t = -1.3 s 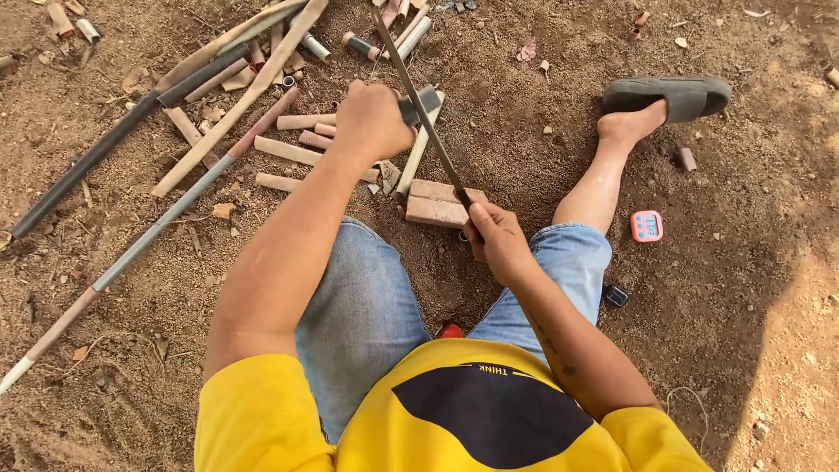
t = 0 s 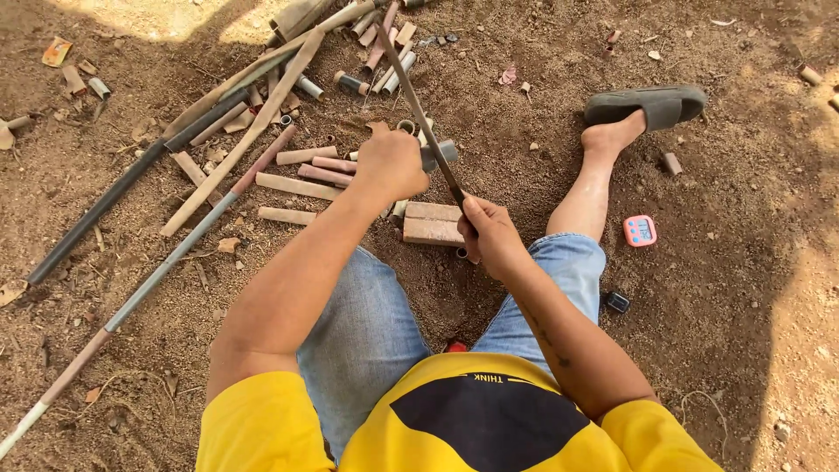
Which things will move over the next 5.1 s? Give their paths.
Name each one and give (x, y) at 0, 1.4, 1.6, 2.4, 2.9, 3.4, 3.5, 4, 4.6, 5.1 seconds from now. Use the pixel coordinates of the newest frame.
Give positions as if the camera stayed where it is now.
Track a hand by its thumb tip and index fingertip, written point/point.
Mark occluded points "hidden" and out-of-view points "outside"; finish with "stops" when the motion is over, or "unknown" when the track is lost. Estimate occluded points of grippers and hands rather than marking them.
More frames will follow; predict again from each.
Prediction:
long machete with black handle: (422, 121) (419, 126) (439, 117) (439, 123) (477, 129) (465, 129) (452, 132) (440, 117) (430, 137) (428, 156)
short gray PVC pipe: (427, 157) (405, 120) (439, 146) (437, 144) (420, 113) (422, 124) (419, 128) (438, 142) (417, 132) (408, 143)
left hand: (412, 172)/(406, 166) (395, 137)/(387, 133) (417, 161)/(415, 157) (419, 162)/(417, 154) (426, 136)/(418, 119) (420, 153)/(413, 140) (420, 157)/(410, 149) (432, 171)/(423, 169) (414, 159)/(405, 152) (400, 170)/(399, 156)
right hand: (473, 200)/(452, 202) (473, 211)/(467, 232) (478, 191)/(460, 189) (481, 190)/(462, 189) (505, 218)/(491, 199) (492, 233)/(498, 183) (491, 234)/(492, 189) (479, 216)/(474, 165) (468, 244)/(472, 200) (457, 234)/(458, 207)

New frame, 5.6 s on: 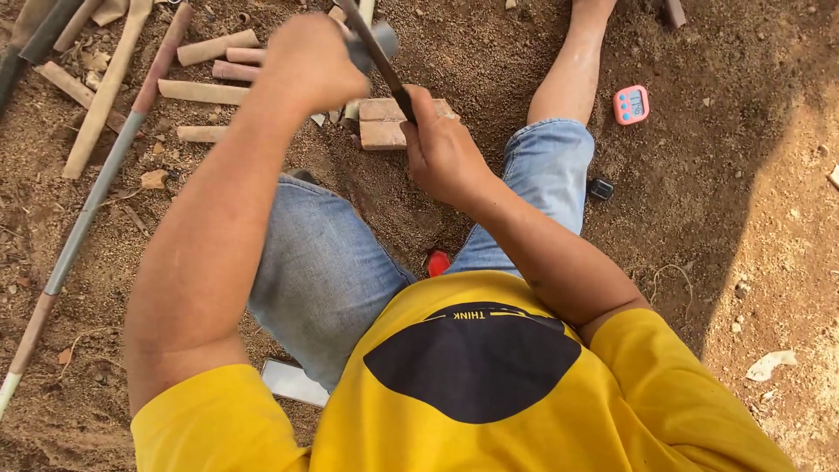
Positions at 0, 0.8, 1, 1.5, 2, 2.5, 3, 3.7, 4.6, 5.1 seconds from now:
long machete with black handle: (363, 33) (375, 12) (359, 17) (350, 15) (365, 2) (362, 3) outside outside (330, 6) (348, 16)
short gray PVC pipe: (358, 50) (384, 44) (346, 9) (341, 9) (377, 43) (364, 24) (334, 17) (359, 24) (327, 16) (343, 33)
left hand: (345, 81)/(334, 72) (368, 75)/(357, 71) (347, 54)/(337, 45) (334, 52)/(328, 46) (361, 75)/(353, 72) (359, 61)/(353, 58) (334, 38)/(320, 42) (356, 51)/(347, 55) (328, 44)/(317, 48) (330, 65)/(323, 60)
right hand: (409, 129)/(403, 92) (420, 121)/(416, 91) (416, 130)/(411, 100) (414, 130)/(408, 105) (420, 114)/(414, 86) (415, 117)/(409, 92) (410, 132)/(405, 117) (413, 114)/(411, 99) (405, 132)/(399, 117) (408, 145)/(407, 126)

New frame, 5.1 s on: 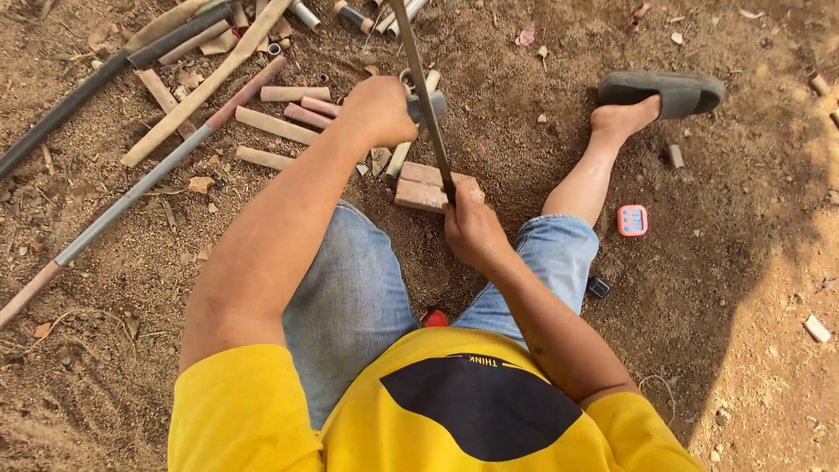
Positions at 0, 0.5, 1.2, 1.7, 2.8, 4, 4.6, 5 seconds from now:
long machete with black handle: (425, 100) (445, 113) (422, 114) (449, 104) (437, 105) (438, 100) (445, 104) (446, 112)
short gray PVC pipe: (414, 110) (432, 139) (396, 100) (440, 133) (427, 108) (432, 115) (433, 109) (432, 123)
left hand: (398, 131)/(392, 126) (411, 150)/(405, 143) (393, 126)/(390, 111) (422, 148)/(412, 139) (411, 131)/(404, 123) (411, 140)/(412, 139) (418, 132)/(425, 126) (417, 143)/(418, 137)
right hand: (448, 207)/(450, 191) (450, 194)/(454, 189) (446, 201)/(449, 191) (460, 184)/(462, 173) (458, 198)/(458, 183) (461, 192)/(463, 180) (462, 190)/(467, 179) (458, 188)/(468, 175)

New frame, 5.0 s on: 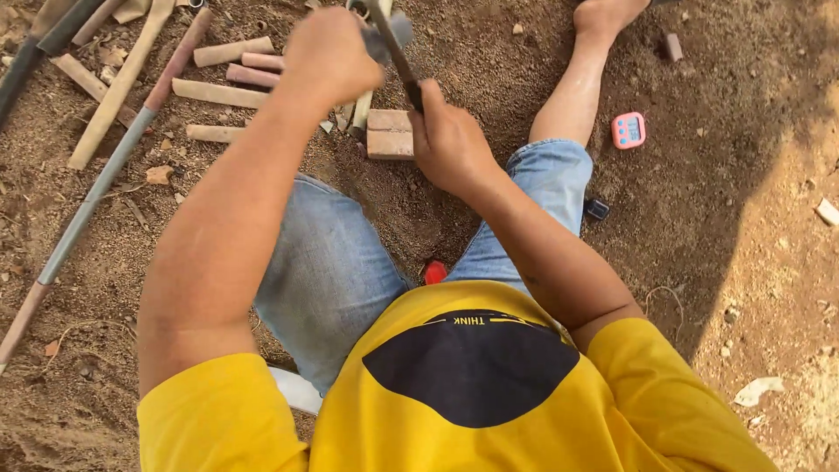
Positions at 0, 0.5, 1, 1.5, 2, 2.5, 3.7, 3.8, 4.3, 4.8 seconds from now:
long machete with black handle: (380, 24) (361, 35) (370, 31) (354, 8) outside (358, 17) outside outside outside outside
short gray PVC pipe: (374, 43) (335, 18) (362, 45) (369, 72) (370, 59) (330, 28) (387, 78) (384, 79) (381, 109) (301, 22)
left hand: (362, 71)/(363, 64) (340, 49)/(341, 20) (354, 76)/(356, 66) (373, 90)/(349, 82) (363, 82)/(353, 76) (359, 59)/(332, 58) (402, 81)/(377, 56) (406, 105)/(375, 61) (374, 123)/(401, 110) (319, 50)/(303, 31)
right hand: (413, 117)/(421, 99) (409, 139)/(412, 123) (416, 126)/(419, 114) (407, 125)/(410, 112) (405, 115)/(407, 106) (422, 145)/(417, 126) (413, 53)/(433, 30) (407, 58)/(433, 20) (403, 79)/(424, 11) (395, 120)/(393, 63)

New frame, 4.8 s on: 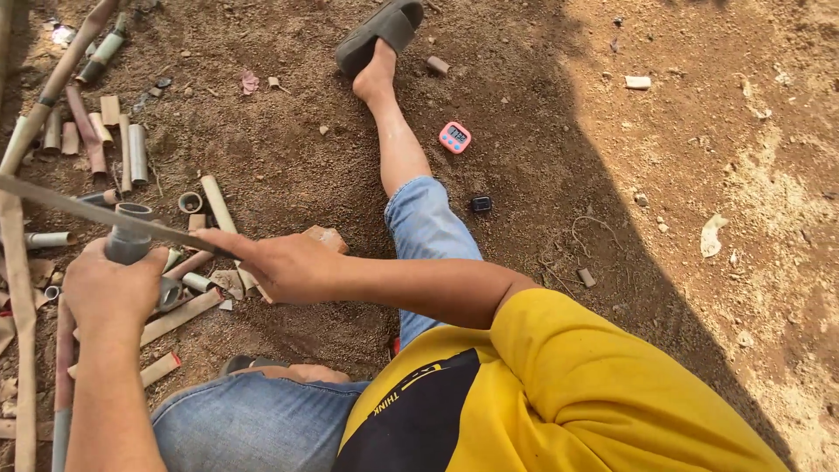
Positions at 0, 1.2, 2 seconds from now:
long machete with black handle: (111, 218) (115, 215) (133, 220)
short gray PVC pipe: (126, 249) (165, 249) (153, 224)
left hand: (156, 257)/(134, 252) (184, 254)/(166, 274) (163, 252)/(147, 242)
right hand: (243, 266)/(204, 232) (227, 265)/(168, 231) (253, 261)/(200, 229)

